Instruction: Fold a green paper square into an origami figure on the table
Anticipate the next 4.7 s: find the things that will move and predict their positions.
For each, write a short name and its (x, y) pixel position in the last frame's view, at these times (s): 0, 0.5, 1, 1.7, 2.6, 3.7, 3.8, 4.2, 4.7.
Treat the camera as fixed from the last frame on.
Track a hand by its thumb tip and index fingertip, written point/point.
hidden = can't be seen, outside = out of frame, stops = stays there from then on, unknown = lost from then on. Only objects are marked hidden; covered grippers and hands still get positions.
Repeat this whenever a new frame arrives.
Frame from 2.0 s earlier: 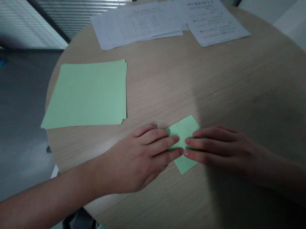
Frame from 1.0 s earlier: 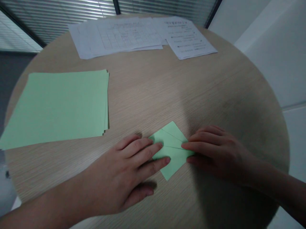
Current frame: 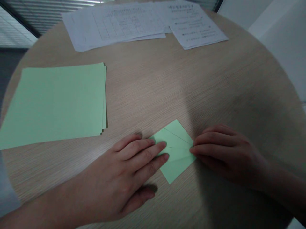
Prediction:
folded green origami paper: (174, 151) (174, 151) (174, 150) (174, 149) (174, 149) (174, 148) (174, 149) (173, 149) (181, 148)
left hand: (156, 186)/(170, 160) (157, 187)/(170, 159) (157, 185)/(172, 161) (155, 184)/(173, 161) (156, 183)/(172, 159) (166, 194)/(167, 163) (158, 195)/(161, 167) (150, 184)/(154, 158) (168, 149)/(165, 127)
right hand: (199, 153)/(193, 154) (206, 161)/(192, 161) (204, 161)/(192, 157) (202, 159)/(191, 155) (210, 160)/(199, 155) (203, 158)/(193, 156) (203, 158)/(193, 156) (197, 157)/(196, 160) (187, 140)/(181, 124)

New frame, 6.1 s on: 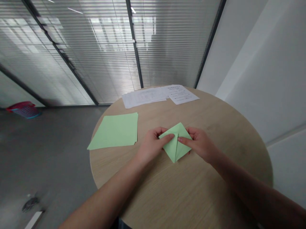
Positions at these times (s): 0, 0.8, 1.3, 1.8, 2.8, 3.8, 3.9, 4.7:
folded green origami paper: (176, 142) (185, 134) (191, 129) (184, 130) (179, 154) (184, 141) (185, 142) (184, 128)
left hand: (174, 136)/(172, 136) (180, 148)/(177, 152) (179, 144)/(179, 146) (165, 129)/(167, 127) (176, 139)/(178, 138) (167, 132)/(168, 131) stops
right hand: (176, 140)/(176, 137) (185, 130)/(184, 132) (191, 124)/(191, 126) (186, 131)/(184, 130) (179, 147)/(180, 152) (185, 138)/(178, 135) (184, 139)/(178, 136) (190, 129)/(179, 127)

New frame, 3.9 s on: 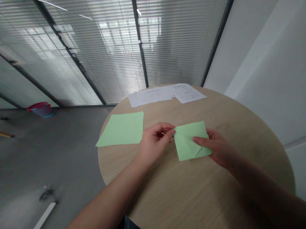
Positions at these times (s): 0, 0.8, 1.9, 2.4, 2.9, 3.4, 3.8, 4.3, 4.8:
folded green origami paper: (192, 141) (192, 126) (198, 130) (188, 151) (182, 151) (179, 139) (182, 160) (182, 166) (179, 164)
left hand: (174, 131)/(175, 130) (172, 130)/(172, 130) (176, 136)/(177, 129) (178, 149)/(182, 147) (180, 155)/(181, 155) (178, 144)/(176, 143) (178, 141)/(180, 139) (183, 148)/(183, 147) (181, 146)/(180, 148)
right hand: (192, 137)/(185, 135) (198, 127)/(186, 125) (193, 134)/(191, 135) (186, 150)/(179, 133) (198, 152)/(199, 156) (183, 140)/(182, 141) (182, 144)/(187, 154) (182, 149)/(194, 160) (179, 153)/(188, 161)

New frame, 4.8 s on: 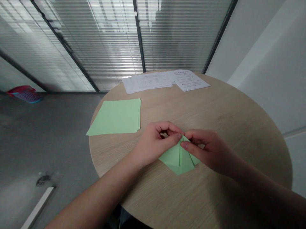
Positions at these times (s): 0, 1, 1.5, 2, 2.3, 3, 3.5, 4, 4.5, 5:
folded green origami paper: (180, 156) (178, 161) (180, 157) (180, 158) (181, 161) (187, 129) (182, 116) (181, 133) (178, 143) (180, 149)
left hand: (184, 137)/(182, 139) (184, 139)/(181, 142) (176, 128)/(179, 134) (182, 139)/(182, 140) (183, 138)/(182, 141) (169, 124)/(168, 128) (166, 121)/(164, 131) (178, 131)/(174, 122) (174, 134)/(172, 136) (178, 136)/(177, 134)
right hand: (180, 144)/(189, 152) (180, 144)/(190, 154) (180, 140)/(188, 151) (182, 141)/(188, 152) (181, 141)/(188, 152) (189, 125)/(186, 127) (196, 116)/(189, 121) (182, 132)/(183, 136) (179, 137)/(177, 136) (182, 137)/(180, 131)

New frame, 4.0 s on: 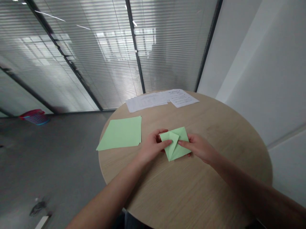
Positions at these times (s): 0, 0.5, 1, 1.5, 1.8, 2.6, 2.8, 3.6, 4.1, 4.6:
folded green origami paper: (176, 143) (174, 152) (176, 156) (176, 155) (178, 158) (176, 157) (176, 156) (176, 158) (177, 159) (177, 153)
left hand: (173, 141)/(170, 135) (170, 144)/(169, 147) (173, 146)/(173, 145) (172, 144)/(173, 141) (169, 145)/(174, 146) (173, 146)/(170, 152) (172, 145)/(169, 151) (175, 149)/(170, 155) (174, 148)/(167, 154) (169, 145)/(167, 150)
right hand: (176, 143)/(178, 146) (174, 147)/(173, 146) (176, 146)/(175, 142) (179, 145)/(176, 142) (183, 147)/(177, 146) (182, 148)/(176, 152) (182, 145)/(176, 149) (176, 148)/(178, 154) (178, 148)/(183, 156) (180, 142)/(181, 151)

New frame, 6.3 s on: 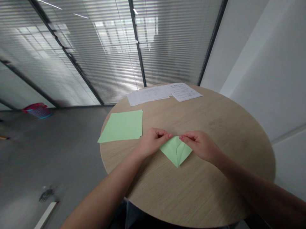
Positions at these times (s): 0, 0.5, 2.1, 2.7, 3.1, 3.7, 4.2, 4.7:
folded green origami paper: (176, 149) (177, 149) (173, 147) (175, 142) (177, 142) (179, 141) (178, 139) (176, 135)
left hand: (174, 136)/(165, 145) (174, 138)/(167, 147) (169, 131)/(168, 138) (165, 131)/(171, 132) (167, 135)/(172, 135) (170, 138)/(171, 138) (165, 138)/(173, 134) (169, 138)/(174, 129)
right hand: (180, 138)/(187, 147) (180, 138)/(187, 147) (178, 137)/(174, 137) unknown

